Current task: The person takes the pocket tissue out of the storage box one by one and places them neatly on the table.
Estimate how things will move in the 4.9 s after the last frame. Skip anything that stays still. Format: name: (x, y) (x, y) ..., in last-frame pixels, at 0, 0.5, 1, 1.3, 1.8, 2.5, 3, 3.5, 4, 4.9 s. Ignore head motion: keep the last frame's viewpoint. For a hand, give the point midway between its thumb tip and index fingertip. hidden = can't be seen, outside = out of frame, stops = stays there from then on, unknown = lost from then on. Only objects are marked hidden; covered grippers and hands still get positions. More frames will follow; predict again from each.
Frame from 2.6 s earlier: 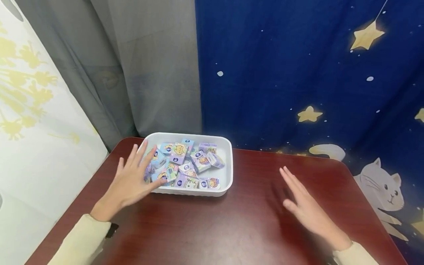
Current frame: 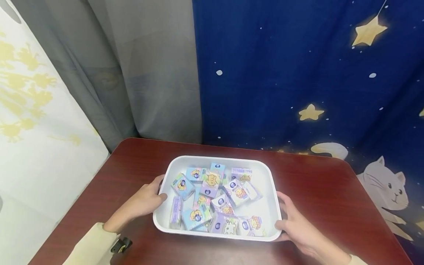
purple tissue pack with yellow cartoon: (253, 191) (253, 191) (253, 191) (253, 191) (253, 191) (252, 176) (246, 169) (251, 165) (258, 154) (267, 152)
right hand: (272, 210) (272, 211) (272, 210) (272, 204) (260, 184) (246, 189) (243, 180) (243, 171) (256, 158) (268, 154)

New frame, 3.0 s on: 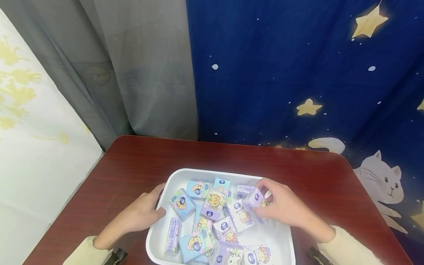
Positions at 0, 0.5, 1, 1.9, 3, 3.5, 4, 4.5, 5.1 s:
purple tissue pack with yellow cartoon: (256, 202) (261, 196) (270, 178) (279, 169) stops
right hand: (251, 202) (251, 191) (266, 176) (280, 168) (279, 169) (259, 189) (239, 208) (236, 211) (237, 206)

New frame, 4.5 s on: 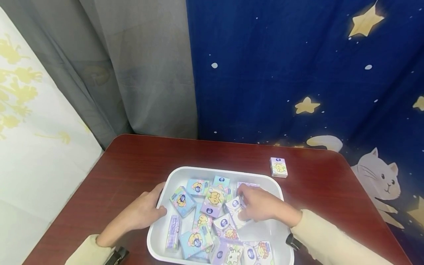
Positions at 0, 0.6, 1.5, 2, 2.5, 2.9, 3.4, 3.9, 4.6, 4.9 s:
purple tissue pack with pink cartoon: (239, 211) (240, 207) (277, 172) (292, 165) stops
right hand: (236, 209) (237, 203) (276, 169) (293, 162) (298, 164) (296, 166) (296, 166) (296, 166) (287, 170) (264, 177)

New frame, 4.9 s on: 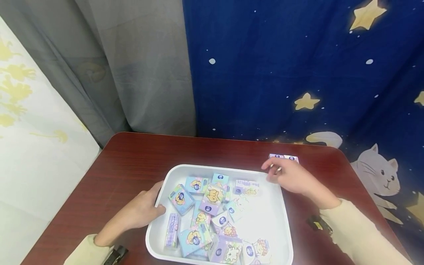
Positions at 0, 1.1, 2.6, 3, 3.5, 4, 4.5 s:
purple tissue pack with yellow cartoon: (212, 199) (211, 199) (244, 190) (259, 180) (280, 169) (300, 160) (309, 162)
right hand: (263, 175) (205, 192) (241, 187) (256, 176) (279, 166) (302, 158) (312, 161)

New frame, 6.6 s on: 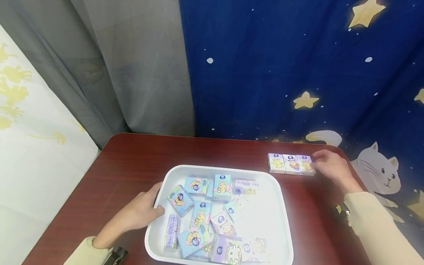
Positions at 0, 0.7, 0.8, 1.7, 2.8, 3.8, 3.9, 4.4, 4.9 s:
purple tissue pack with white cartoon: (227, 250) (227, 250) (227, 250) (226, 252) (233, 231) (272, 167) (276, 165) (296, 159) (315, 159)
right hand: (311, 160) (256, 182) (247, 191) (217, 250) (227, 221) (272, 162) (276, 160) (299, 156) (320, 156)

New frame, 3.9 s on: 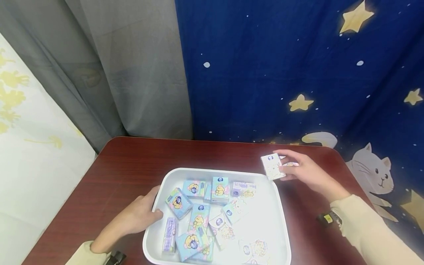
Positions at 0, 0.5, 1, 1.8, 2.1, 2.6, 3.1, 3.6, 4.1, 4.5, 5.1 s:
purple tissue pack with white cartoon: (273, 166) (292, 160) (311, 160) (318, 167) stops
right hand: (273, 161) (295, 157) (316, 157) (326, 167) (326, 168) (325, 168) (316, 159) (272, 176) (238, 230) (238, 257) (243, 253)

